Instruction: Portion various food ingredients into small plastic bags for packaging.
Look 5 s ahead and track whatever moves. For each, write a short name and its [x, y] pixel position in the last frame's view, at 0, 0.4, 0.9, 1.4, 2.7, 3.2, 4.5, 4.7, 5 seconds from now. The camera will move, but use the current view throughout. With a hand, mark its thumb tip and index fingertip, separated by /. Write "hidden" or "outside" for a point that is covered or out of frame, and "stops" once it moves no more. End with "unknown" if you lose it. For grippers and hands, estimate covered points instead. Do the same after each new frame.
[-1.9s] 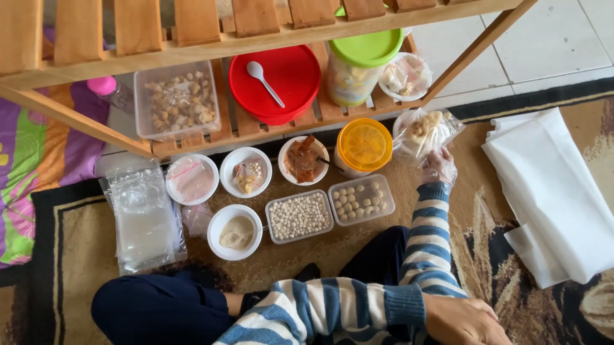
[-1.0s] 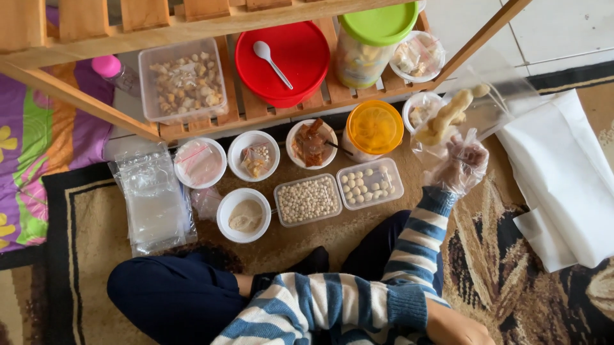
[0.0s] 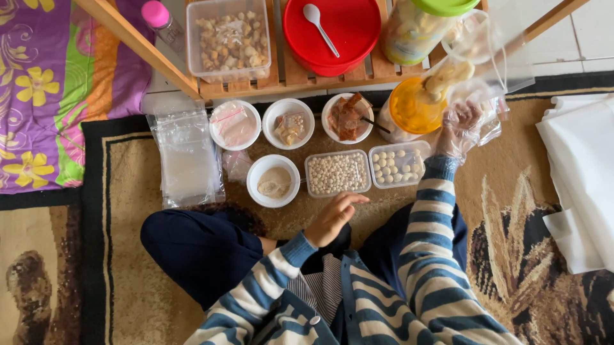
clear plastic bag of yellowish food pieces: [453, 77] [447, 79] [452, 87] [449, 85] [187, 157] [181, 147] [187, 137] stops
left hand: [352, 209]/[367, 200] [314, 191]/[328, 182] [313, 190]/[324, 181] [306, 188]/[315, 178] [182, 175]/[153, 161] [193, 176]/[162, 155] [287, 212]/[284, 201] [282, 211]/[278, 199] [264, 208]/[257, 195]
right hand: [443, 109]/[469, 100] [456, 103]/[454, 103] [439, 110]/[487, 95] [467, 94]/[469, 100] [203, 165]/[211, 162] [194, 166]/[201, 145] [334, 204]/[310, 161] stops

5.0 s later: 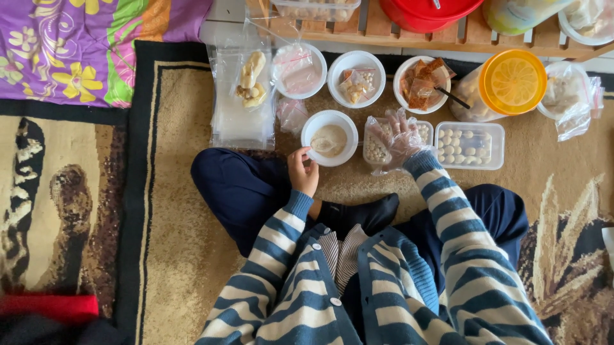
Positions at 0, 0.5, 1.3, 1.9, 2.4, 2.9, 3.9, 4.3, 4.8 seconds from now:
small clear packet of white ingredient: [573, 121] [573, 121] [573, 121] [573, 121] [575, 110] outside [362, 142] [354, 152] [359, 152]
left hand: [313, 163]/[309, 148] [475, 266]/[514, 269] [486, 272]/[494, 277] [495, 287]/[496, 296] [562, 300]/[588, 310] [529, 184]/[543, 176] [340, 165]/[337, 148] [351, 173]/[339, 143] [372, 167]/[357, 147]
right hand: [382, 175]/[369, 126] [372, 81]/[376, 71] [356, 66]/[363, 59] [375, 48]/[377, 45] [608, 82]/outside outside [381, 144]/[381, 168] [370, 151]/[374, 163] [393, 135]/[389, 146]

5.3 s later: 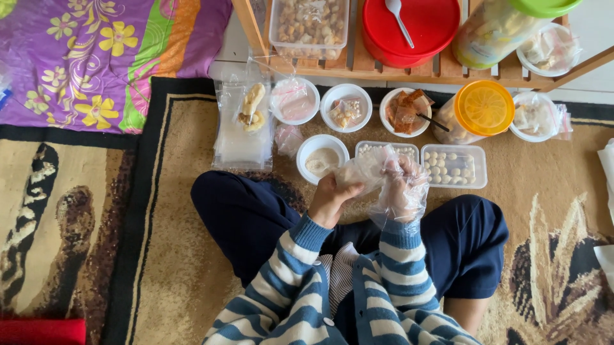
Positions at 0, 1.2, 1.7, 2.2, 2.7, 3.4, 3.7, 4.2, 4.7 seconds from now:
clear plastic bag of yellowish food pieces: [253, 102] [253, 102] [253, 102] [253, 102] [253, 102] [253, 102] [253, 102] [253, 102] [247, 86]
small clear packet of white ingredient: [363, 172] [363, 170] [364, 170] [367, 174] [358, 177] [351, 167] [349, 166] [394, 163] [403, 153]
left hand: [370, 183]/[360, 168] [361, 187]/[351, 164] [353, 176]/[351, 166] [346, 171]/[350, 168] [346, 174]/[357, 161] [342, 164]/[343, 147] [337, 164]/[335, 145] [295, 89]/[253, 53] [299, 91]/[252, 48]
right hand: [388, 158]/[384, 168] [391, 149]/[390, 169] [391, 154]/[388, 171] [385, 153]/[384, 171] [361, 163]/[357, 168] [342, 164]/[343, 163] [353, 159]/[353, 168] [393, 153]/[391, 159] [399, 144]/[400, 157]

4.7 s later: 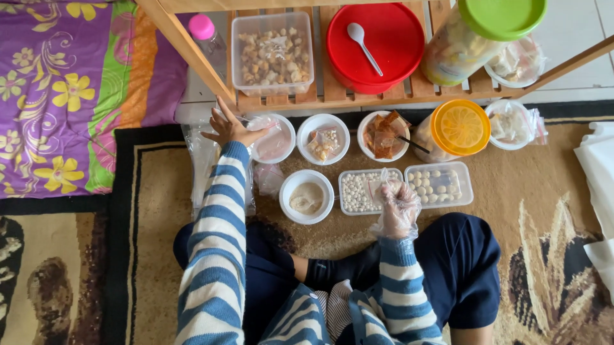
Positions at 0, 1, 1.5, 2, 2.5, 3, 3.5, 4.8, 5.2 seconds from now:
clear plastic bag of yellowish food pieces: [216, 134] [199, 149] [245, 203] [334, 248] [351, 251] [350, 248] [358, 240] [366, 235] [367, 235]
small clear packet of white ingredient: [384, 189] [370, 205] [375, 215] [391, 212] [403, 199] [407, 200] [406, 194] [388, 213] [397, 227]
left hand: [271, 131]/[215, 96] [207, 141]/[136, 131] [272, 203]/[201, 168] [350, 261]/[302, 215] [365, 266]/[331, 225] [363, 262]/[331, 222] [368, 255]/[341, 217] [379, 255]/[354, 215] [366, 243]/[327, 207]
right hand: [378, 182]/[381, 193] [400, 195]/[378, 197] [389, 201]/[381, 211] [408, 197]/[398, 209] [415, 198]/[410, 188] [402, 209]/[418, 179] [431, 191]/[417, 169] [378, 228]/[377, 221] [391, 233]/[381, 219]

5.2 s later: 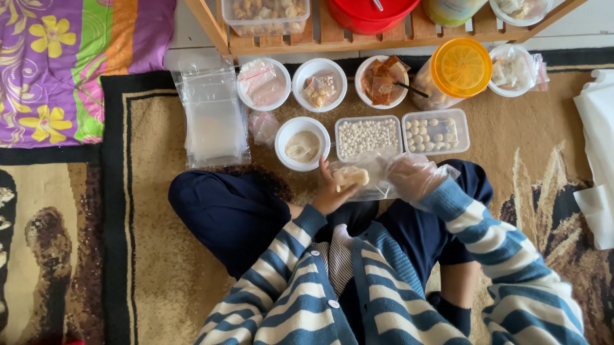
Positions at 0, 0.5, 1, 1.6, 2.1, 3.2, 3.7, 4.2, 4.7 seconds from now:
clear plastic bag of yellowish food pieces: [363, 178] [369, 186] [340, 182] [342, 195] [347, 194] stops
small clear packet of white ingredient: [393, 172] [399, 188] [387, 188] [364, 212] [361, 210] [363, 213] [368, 215] [362, 221] [357, 216]
left hand: [362, 188]/[323, 156] [327, 171]/[312, 166] [301, 182]/[292, 148] [301, 175]/[306, 161] [297, 172]/[305, 160] [297, 165]/[297, 163] [298, 169]/[304, 159] [303, 174]/[307, 146] [319, 192]/[314, 150]
right hand: [386, 178]/[377, 165] [396, 199]/[382, 182] [380, 204]/[380, 177] [368, 231]/[357, 213] [367, 233]/[354, 217] [361, 225]/[351, 215] [370, 228]/[355, 217] [384, 239]/[356, 225] [368, 245]/[349, 223]

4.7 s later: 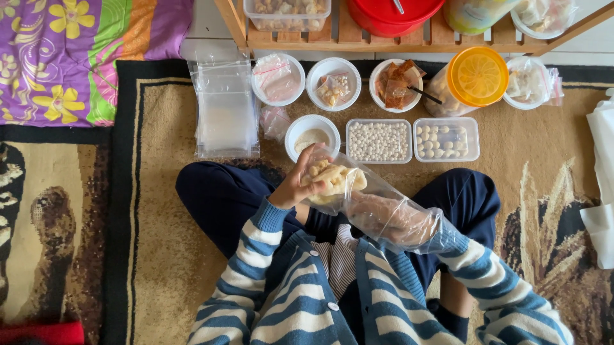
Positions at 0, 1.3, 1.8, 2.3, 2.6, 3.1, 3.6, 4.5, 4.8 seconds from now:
clear plastic bag of yellowish food pieces: [357, 192] [377, 193] [382, 191] [383, 193] [379, 192] [379, 191] [377, 192] [371, 190] [363, 181]
small clear packet of white ingredient: [365, 213] [392, 204] [402, 199] [396, 201] [391, 203] [395, 202] [391, 199] [375, 204] hidden
left hand: [327, 187]/[325, 145] [343, 182]/[346, 164] [348, 181]/[344, 170] [343, 179]/[341, 170] [337, 177]/[338, 169] [340, 181]/[335, 168] [338, 178]/[337, 168] [337, 185]/[341, 156] [312, 163]/[323, 149]
right hand: [374, 243]/[355, 220] [409, 213]/[381, 186] [404, 208]/[389, 176] [404, 200]/[380, 166] [403, 202]/[390, 178] [398, 212]/[392, 191] [404, 208]/[382, 183] [371, 207]/[352, 192] [372, 206]/[361, 187]

